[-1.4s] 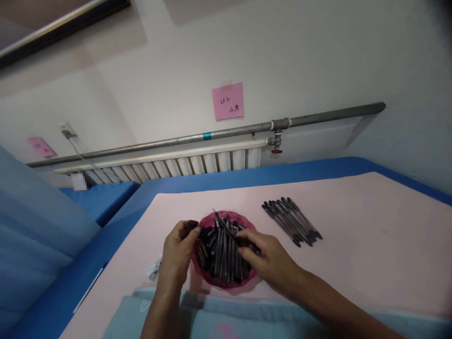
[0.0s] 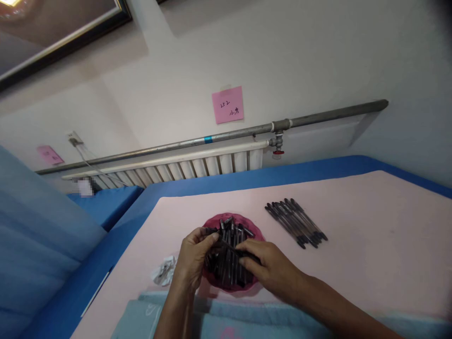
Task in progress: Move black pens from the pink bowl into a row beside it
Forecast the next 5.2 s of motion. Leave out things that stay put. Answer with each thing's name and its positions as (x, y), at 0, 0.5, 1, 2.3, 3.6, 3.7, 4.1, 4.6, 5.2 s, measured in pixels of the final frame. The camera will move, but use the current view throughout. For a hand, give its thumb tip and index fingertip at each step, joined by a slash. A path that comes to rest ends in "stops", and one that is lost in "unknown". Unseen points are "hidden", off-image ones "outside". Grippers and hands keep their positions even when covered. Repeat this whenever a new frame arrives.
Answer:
black pen with clear barrel: (233, 250) (235, 231) (240, 224) (236, 228) (230, 246) stops
left hand: (219, 233)/(216, 233) (202, 233)/(205, 232) (201, 239)/(208, 235) (206, 237)/(208, 231) (207, 227)/(206, 224) (208, 227)/(206, 224) (207, 224)/(205, 221) (210, 227)/(209, 231) (211, 227)/(211, 230)
right hand: (245, 258)/(234, 256) (245, 243)/(236, 239) (247, 236)/(241, 230) (244, 241)/(237, 234) (243, 255)/(232, 252) stops

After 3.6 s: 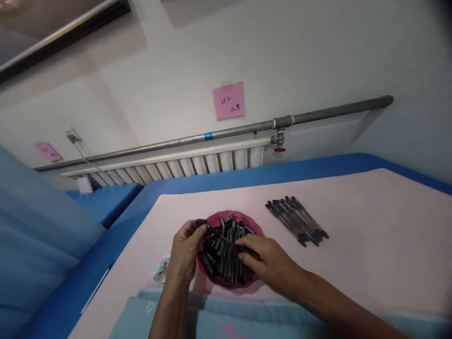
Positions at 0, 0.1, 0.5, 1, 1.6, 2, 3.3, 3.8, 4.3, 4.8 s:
left hand: (208, 225)/(206, 221) (209, 224)/(206, 222) (207, 222)/(206, 219) (211, 225)/(210, 228) (211, 225)/(211, 228) (212, 226)/(210, 230) (213, 262)/(216, 258) (203, 230)/(205, 228) (202, 230)/(205, 225) unknown
right hand: (244, 253)/(233, 249) (244, 253)/(233, 248) (242, 253)/(232, 249) (243, 253)/(232, 250) (243, 253)/(233, 249) (243, 254)/(233, 250) (242, 250)/(232, 245) (243, 248)/(233, 243) (248, 242)/(238, 238) (249, 246)/(239, 246)

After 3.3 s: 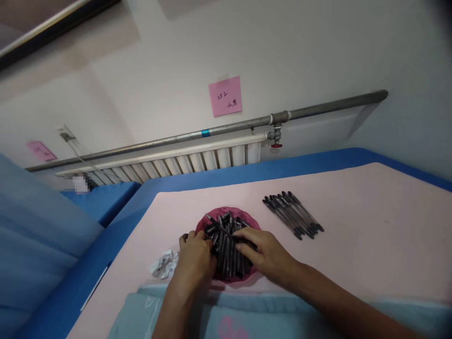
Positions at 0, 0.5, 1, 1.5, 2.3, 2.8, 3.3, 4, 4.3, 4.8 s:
black pen with clear barrel: (227, 233) (228, 234) (229, 230) (224, 238) (306, 213) hidden hidden hidden hidden hidden
black pen with clear barrel: hidden hidden hidden hidden hidden hidden hidden (201, 225) (203, 225) (211, 229)
left hand: (211, 257)/(214, 253) (200, 226)/(203, 224) (200, 226)/(203, 222) unknown
right hand: (239, 244)/(230, 240) (240, 242)/(231, 238) (245, 237)/(235, 233) (246, 241)/(236, 241) (308, 213)/(306, 217) (273, 218)/(271, 222) (257, 229)/(257, 237) (256, 234)/(252, 238) (254, 241)/(248, 246) (250, 244)/(245, 250)

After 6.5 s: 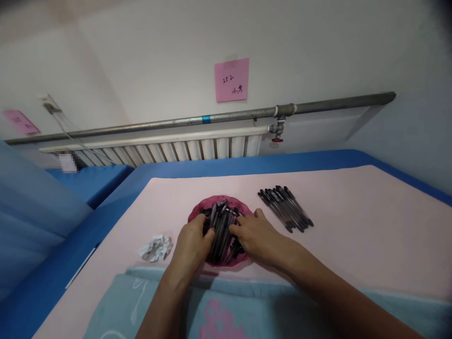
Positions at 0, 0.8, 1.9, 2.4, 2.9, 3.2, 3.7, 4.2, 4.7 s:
black pen with clear barrel: (212, 219) (209, 218) (226, 225) (231, 224) (231, 225) (238, 219) (213, 215) (211, 215) (206, 213)
pen refill with black grip: hidden hidden (261, 187) (263, 187) (263, 187) (253, 193) hidden hidden hidden
left hand: (210, 227)/(212, 226) (211, 221)/(213, 221) (225, 229)/(231, 219) (228, 232)/(236, 223) (228, 233)/(237, 223) (230, 232)/(237, 223) (214, 216)/(217, 209) (213, 215)/(216, 209) (207, 212)/(209, 205)
right hand: (240, 233)/(235, 237) (239, 217)/(232, 219) (259, 189)/(264, 180) (262, 189)/(268, 180) (263, 189)/(268, 181) (251, 200)/(253, 194) (245, 242)/(242, 249) (246, 240)/(243, 249) (243, 243)/(241, 247)

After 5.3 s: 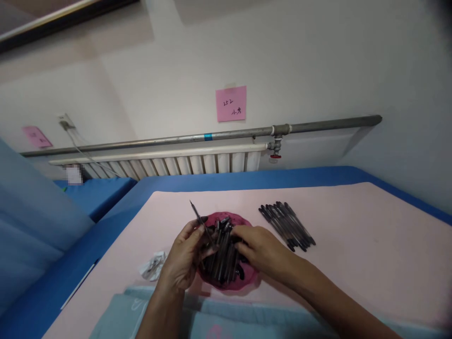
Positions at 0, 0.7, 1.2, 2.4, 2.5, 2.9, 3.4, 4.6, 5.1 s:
black pen with clear barrel: (204, 228) (209, 229) (209, 229) (209, 231) (209, 231) (211, 230) (238, 219) (231, 228) (221, 231)
left hand: (206, 226)/(206, 219) (211, 226)/(206, 222) (211, 225)/(207, 223) (210, 226)/(208, 225) (212, 226)/(209, 225) (216, 230)/(216, 227) (191, 223)/(192, 220) (198, 217)/(194, 214) (199, 213)/(195, 210)
right hand: (241, 246)/(231, 245) (235, 245)/(227, 244) (232, 243)/(226, 242) (232, 245)/(223, 237) (231, 248)/(223, 236) (232, 250)/(225, 241) (242, 228)/(237, 229) (238, 238)/(230, 237) (234, 242)/(225, 241)

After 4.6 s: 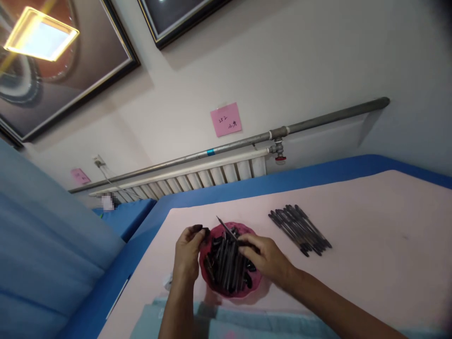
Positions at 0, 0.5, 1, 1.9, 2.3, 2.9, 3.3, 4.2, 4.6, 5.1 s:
black pen with clear barrel: (234, 238) (227, 242) (225, 243) (227, 245) (228, 246) (230, 247) (231, 248) (234, 234) (231, 236) (230, 238)
left hand: (205, 231)/(202, 228) (205, 227)/(202, 224) (204, 228)/(201, 224) (210, 231)/(207, 227) (210, 231)/(209, 229) (216, 234)/(215, 236) (220, 235)/(219, 239) (196, 239)/(198, 235) (205, 261)/(209, 253) (207, 258)/(211, 253)
right hand: (241, 247)/(235, 247) (239, 251)/(232, 252) (239, 253)/(232, 254) (239, 255)/(233, 255) (239, 254)/(233, 256) (240, 256)/(234, 256) (240, 255)/(235, 257) (239, 241)/(235, 244) stops

